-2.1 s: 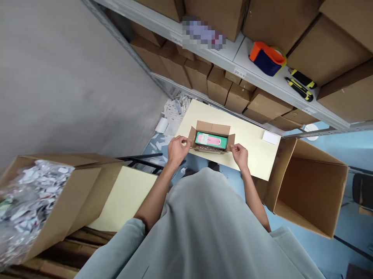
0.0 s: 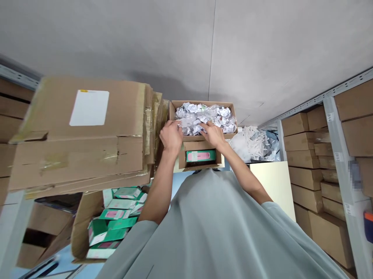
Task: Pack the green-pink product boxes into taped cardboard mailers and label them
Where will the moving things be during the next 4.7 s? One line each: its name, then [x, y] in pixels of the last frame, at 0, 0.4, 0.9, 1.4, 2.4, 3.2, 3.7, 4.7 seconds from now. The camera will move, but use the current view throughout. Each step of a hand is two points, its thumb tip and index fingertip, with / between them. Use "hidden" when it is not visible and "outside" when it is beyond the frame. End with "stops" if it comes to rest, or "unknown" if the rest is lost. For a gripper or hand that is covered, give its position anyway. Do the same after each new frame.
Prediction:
small brown cardboard mailer box: [200, 154] [200, 154] [200, 154] [200, 154] [200, 154] [219, 165] [270, 196] [278, 204]
green-pink product box: [200, 156] [200, 156] [200, 156] [200, 156] [200, 156] [218, 166] [269, 196] [291, 211]
clear plastic padding wrap: [194, 121] [191, 122] [190, 123] [198, 123] [202, 158] [216, 168] [261, 194] [273, 203]
left hand: [179, 127]/[182, 123] [181, 129]/[181, 124] [179, 127]/[180, 114] [197, 110]/[202, 109] [187, 156]/[186, 147] [199, 162]/[199, 160] [257, 182]/[256, 180] [275, 199]/[273, 196]
right hand: [202, 131]/[199, 124] [193, 127]/[190, 115] [197, 126]/[193, 120] [202, 133]/[197, 127] [217, 159]/[215, 152] [234, 175]/[232, 173] [274, 214]/[271, 209] [277, 211]/[277, 211]

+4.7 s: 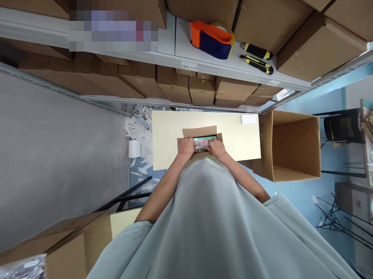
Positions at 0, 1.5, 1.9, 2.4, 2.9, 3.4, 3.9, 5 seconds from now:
left hand: [194, 146]/[193, 145] [201, 156]/[200, 148] [203, 155]/[197, 143] [189, 145]/[180, 131] [194, 142]/[182, 129] [194, 142]/[181, 129] [195, 142]/[181, 125] [199, 143]/[187, 142]
right hand: [206, 147]/[208, 142] [207, 157]/[207, 147] [211, 148]/[208, 145] [212, 145]/[214, 128] [211, 146]/[209, 132] [209, 145]/[215, 123] [210, 146]/[213, 128] [209, 143]/[211, 142]

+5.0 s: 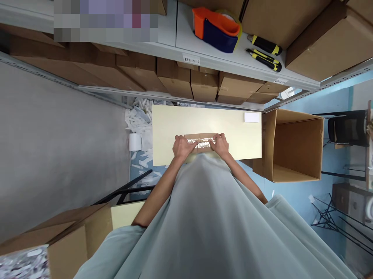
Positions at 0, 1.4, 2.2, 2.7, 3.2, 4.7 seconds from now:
small brown cardboard mailer box: [200, 143] [205, 134] stops
orange and blue tape dispenser: [217, 30] [210, 26] [213, 127] [217, 138] [221, 143] [214, 133]
left hand: [199, 141]/[187, 140] [200, 70]/[204, 58] [180, 129]/[186, 113] [183, 152]/[192, 140] [183, 160]/[193, 163] [184, 135]/[182, 135]
right hand: [210, 141]/[212, 140] [213, 46]/[217, 37] [210, 145]/[214, 132] [219, 153]/[217, 143] [222, 154]/[217, 145] [216, 140]/[222, 137]

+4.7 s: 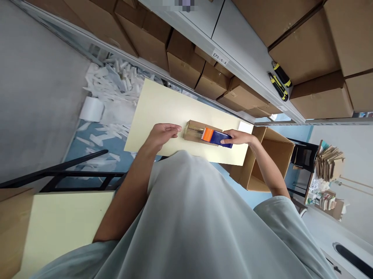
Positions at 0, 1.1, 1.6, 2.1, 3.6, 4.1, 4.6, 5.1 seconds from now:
orange and blue tape dispenser: [216, 137] [214, 137] [217, 140] [242, 146] [253, 53] [252, 62] stops
left hand: [183, 130]/[180, 129] [185, 130]/[182, 128] [189, 131]/[186, 130] [189, 131]/[185, 130] [237, 94]/[244, 79] [187, 133]/[182, 129] [194, 131]/[190, 135] [192, 137]/[189, 129]
right hand: [219, 146]/[222, 143] [214, 144]/[217, 142] [216, 149]/[218, 146] [239, 153]/[241, 151] [251, 63]/[251, 54] [218, 137]/[225, 130] [215, 136]/[216, 133] [213, 139]/[217, 136]

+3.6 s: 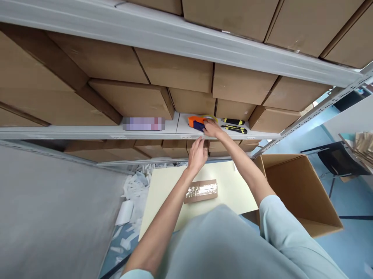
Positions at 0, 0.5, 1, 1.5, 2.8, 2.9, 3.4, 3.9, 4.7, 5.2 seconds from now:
small brown cardboard mailer box: [200, 191] [202, 192] [202, 192] [204, 193] [193, 189] [194, 189] [193, 184] stops
orange and blue tape dispenser: [201, 123] [202, 128] [202, 128] [202, 128] [200, 123] [200, 123] [200, 184] [220, 200] [225, 221] [233, 196]
left hand: [205, 148]/[206, 137] [188, 196]/[185, 194] [194, 191]/[193, 196] [194, 197]/[190, 192] [183, 186]/[184, 176] [183, 191]/[185, 182] [199, 202]/[199, 195] [214, 218]/[209, 211] [212, 234]/[215, 231] [194, 213]/[195, 212]
right hand: [204, 128]/[203, 123] [213, 186]/[219, 176] [214, 186]/[217, 182] [214, 190]/[219, 184] [205, 130]/[207, 121] [206, 130]/[207, 121] [201, 198]/[200, 187] [220, 213]/[215, 205] [232, 234]/[234, 223] [237, 202]/[238, 196]

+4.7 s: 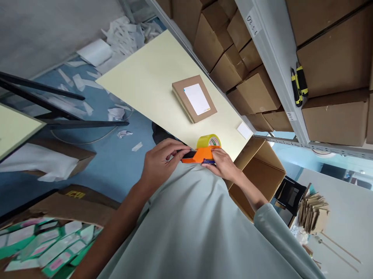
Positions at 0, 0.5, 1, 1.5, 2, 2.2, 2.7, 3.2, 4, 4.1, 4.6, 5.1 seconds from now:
small brown cardboard mailer box: [195, 99] [195, 99] [195, 99] [195, 96] [203, 100] [206, 101] [207, 110] [205, 111] [198, 120] stops
orange and blue tape dispenser: [203, 153] [215, 146] [215, 142] [211, 143] [217, 151] [234, 148] [225, 135] [220, 144] [229, 140] [226, 138] [222, 141] [227, 151]
left hand: [188, 148]/[191, 149] [173, 120]/[173, 121] [184, 111]/[184, 108] [199, 111]/[187, 104] unknown
right hand: [200, 168]/[206, 162] [213, 153]/[218, 150] [211, 147]/[215, 146] [205, 149]/[210, 148] [212, 156]/[216, 156] [228, 152]/[232, 152] [220, 140]/[224, 138] [215, 148]/[218, 148] [225, 146]/[228, 144] [223, 144]/[226, 142] [221, 147]/[221, 145] [224, 155]/[225, 153]

